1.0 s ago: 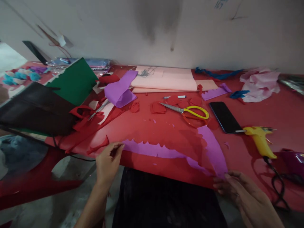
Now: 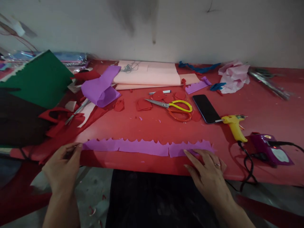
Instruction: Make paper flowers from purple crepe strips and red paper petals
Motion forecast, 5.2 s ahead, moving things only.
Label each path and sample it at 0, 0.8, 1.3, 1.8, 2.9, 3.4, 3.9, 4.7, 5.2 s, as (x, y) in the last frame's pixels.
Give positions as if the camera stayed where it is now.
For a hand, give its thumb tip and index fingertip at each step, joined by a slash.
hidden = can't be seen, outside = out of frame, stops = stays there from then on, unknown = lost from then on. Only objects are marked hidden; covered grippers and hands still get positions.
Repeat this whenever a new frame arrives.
narrow purple crepe strip with jagged edge: (148, 148) (145, 148) (147, 135) (151, 134) hidden hidden hidden (67, 107) (67, 107)
wide purple crepe paper sheet: (101, 89) (101, 89) (101, 89) (101, 89) (101, 89) (101, 89) (101, 89) (104, 88) (104, 75)
left hand: (80, 146)/(78, 143) (73, 148)/(71, 143) (156, 154)/(159, 141) (144, 130)/(144, 125) (159, 110)/(164, 115) (140, 112)/(137, 107) (75, 97)/(79, 95) (84, 68)/(86, 70) (78, 79)/(84, 74)
right hand: (189, 163)/(186, 151) (179, 168)/(176, 154) (162, 156)/(160, 141) (150, 127)/(149, 127) unknown

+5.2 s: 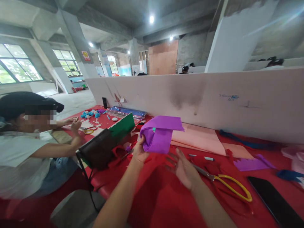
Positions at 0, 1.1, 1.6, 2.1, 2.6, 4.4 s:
wide purple crepe paper sheet: (159, 134) (188, 199) (182, 202) (195, 203) (200, 187) (178, 160)
left hand: (145, 135)/(150, 132) (157, 150)/(157, 149) (149, 147)/(147, 143) (153, 140)/(153, 140) (145, 145)/(145, 146) (164, 172)/(162, 158)
right hand: (176, 147)/(172, 147) outside outside unknown

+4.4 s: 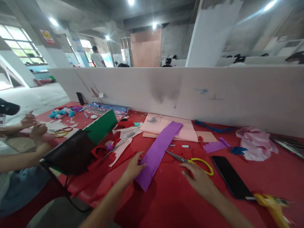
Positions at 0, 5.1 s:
wide purple crepe paper sheet: (159, 152) (185, 174)
large scissors with yellow and red handles: (186, 161) outside
left hand: (146, 165)/(144, 152) (183, 215)/(188, 212)
right hand: (183, 170)/(179, 166) outside

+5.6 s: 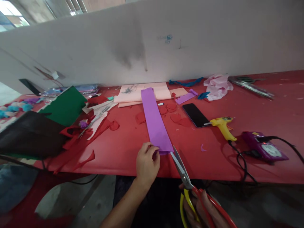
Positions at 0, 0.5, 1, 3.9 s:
wide purple crepe paper sheet: (155, 122) (153, 122) (146, 120) (148, 133)
large scissors with yellow and red handles: (196, 178) (206, 169) (186, 138) (186, 138)
left hand: (156, 151)/(160, 149) (150, 151)/(153, 150) (145, 148)/(150, 144) (143, 135)/(144, 126)

